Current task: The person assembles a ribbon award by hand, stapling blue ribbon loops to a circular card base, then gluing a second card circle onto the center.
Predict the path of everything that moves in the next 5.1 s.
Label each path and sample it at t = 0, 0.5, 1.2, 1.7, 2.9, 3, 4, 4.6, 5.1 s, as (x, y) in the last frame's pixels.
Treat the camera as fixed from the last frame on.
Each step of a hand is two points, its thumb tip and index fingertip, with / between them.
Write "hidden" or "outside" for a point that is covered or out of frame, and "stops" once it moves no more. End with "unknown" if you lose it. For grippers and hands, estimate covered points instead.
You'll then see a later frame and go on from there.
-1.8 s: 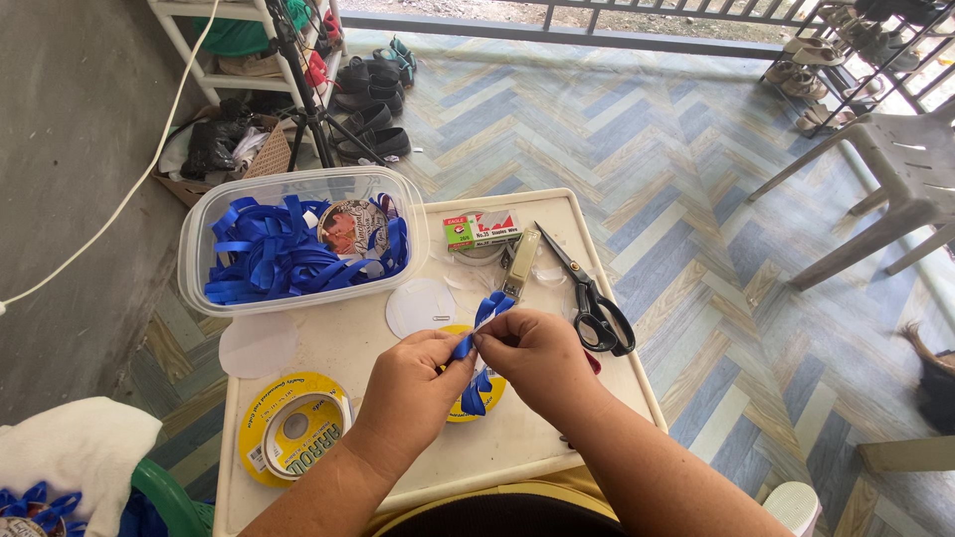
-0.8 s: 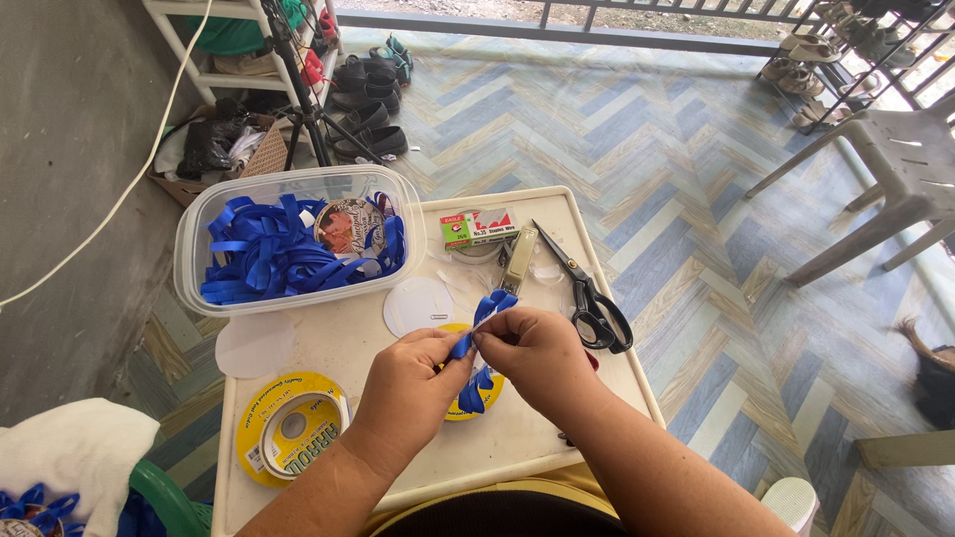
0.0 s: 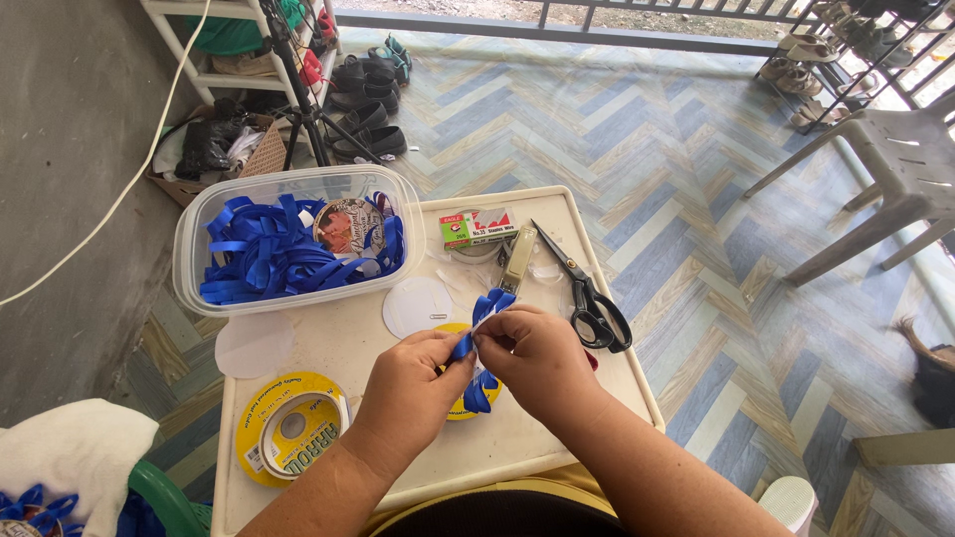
blue ribbon rosette on white card: (479, 352) (477, 352) (476, 360) (474, 355) (445, 343) (448, 349) (484, 382) (478, 353) (479, 354)
left hand: (472, 357)/(473, 346) (472, 359)/(473, 347) (465, 357)/(467, 343) (464, 359)/(467, 347) (445, 380)/(434, 334) (434, 364)/(419, 326) (448, 370)/(461, 370) (469, 366)/(468, 354) (472, 369)/(474, 356)
right hand: (481, 344)/(481, 337) (479, 349)/(477, 341) (479, 346)/(475, 340) (474, 345)/(475, 343) (475, 381)/(435, 358) (476, 383)/(435, 363) (490, 360)/(476, 298) (475, 356)/(476, 354) (477, 356)/(476, 355)

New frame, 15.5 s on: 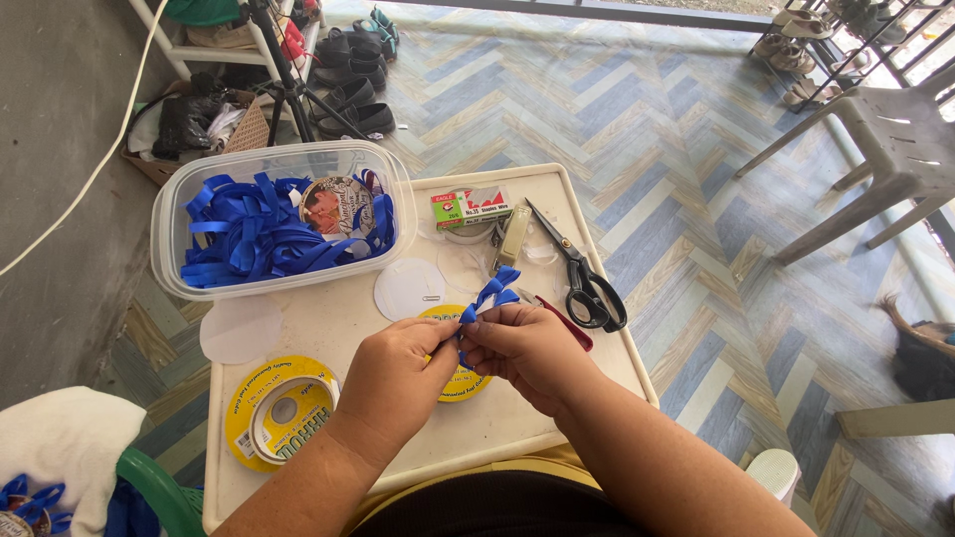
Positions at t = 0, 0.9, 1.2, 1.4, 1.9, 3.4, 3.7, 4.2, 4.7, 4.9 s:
blue ribbon rosette on white card: (477, 316) (476, 313) (476, 313) (475, 307) (466, 308) (434, 268) (451, 276) (467, 386) (460, 373) (468, 357)
white tape backing strip: hidden hidden hidden hidden (445, 328) (433, 297) (451, 305) (499, 382) (483, 356) hidden
left hand: (453, 345)/(458, 322) (454, 346)/(453, 321) (453, 339)/(455, 321) (447, 333)/(450, 324) (416, 319)/(428, 312) (397, 295)/(411, 301) (419, 310)/(434, 312) (440, 343)/(470, 342) (457, 342)/(464, 349) (459, 326)/(467, 337)
right hand: (475, 326)/(468, 331) (473, 328)/(466, 329) (471, 326)/(464, 328) (469, 325)/(462, 326) (528, 291)/(537, 262) (480, 324)/(472, 314) (482, 312)/(474, 307) (506, 365)/(485, 360) (489, 331)/(489, 310) (485, 327)/(486, 322)

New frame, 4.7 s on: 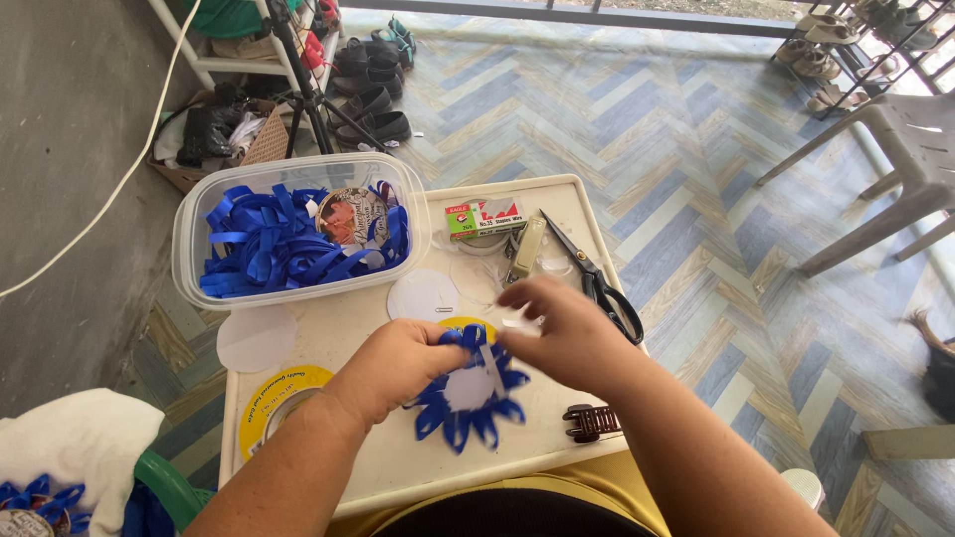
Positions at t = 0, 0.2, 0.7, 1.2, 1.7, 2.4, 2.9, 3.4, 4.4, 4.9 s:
blue ribbon rosette on white card: (469, 388) (477, 372) (482, 372) stops
left hand: (466, 356)/(473, 363) (467, 340)/(476, 351) (469, 347)/(475, 351) (475, 349)/(476, 365) (473, 349)/(482, 354) (475, 349)/(480, 339) (472, 348)/(478, 343) (475, 349)/(479, 347) stops

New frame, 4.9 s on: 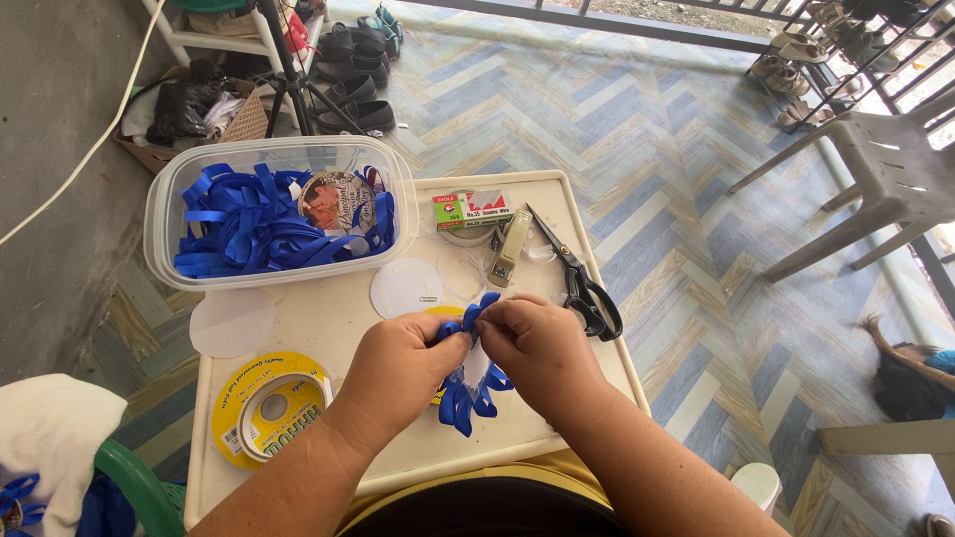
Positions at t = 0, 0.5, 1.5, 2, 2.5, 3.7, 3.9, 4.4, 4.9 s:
blue ribbon rosette on white card: (475, 364) (473, 363) (471, 354) (470, 355) (470, 355) (437, 345) (437, 356) (441, 369) (441, 369)
white tape backing strip: hidden hidden hidden hidden hidden (564, 310) (543, 355) (517, 379) (513, 381)
left hand: (466, 337)/(472, 340) (466, 337)/(473, 338) (462, 335)/(470, 331) (463, 336)/(468, 328) (466, 339)/(469, 328) (410, 322)/(421, 316) (410, 343)/(405, 316) (374, 338)/(360, 343) (241, 238)/(234, 236)
right hand: (483, 330)/(483, 322) (485, 331)/(482, 322) (482, 325)/(482, 322) (482, 325)/(482, 321) (482, 326)/(481, 320) (582, 305)/(577, 302) (550, 350)/(547, 350) (524, 387)/(529, 377) (524, 369)/(546, 382)

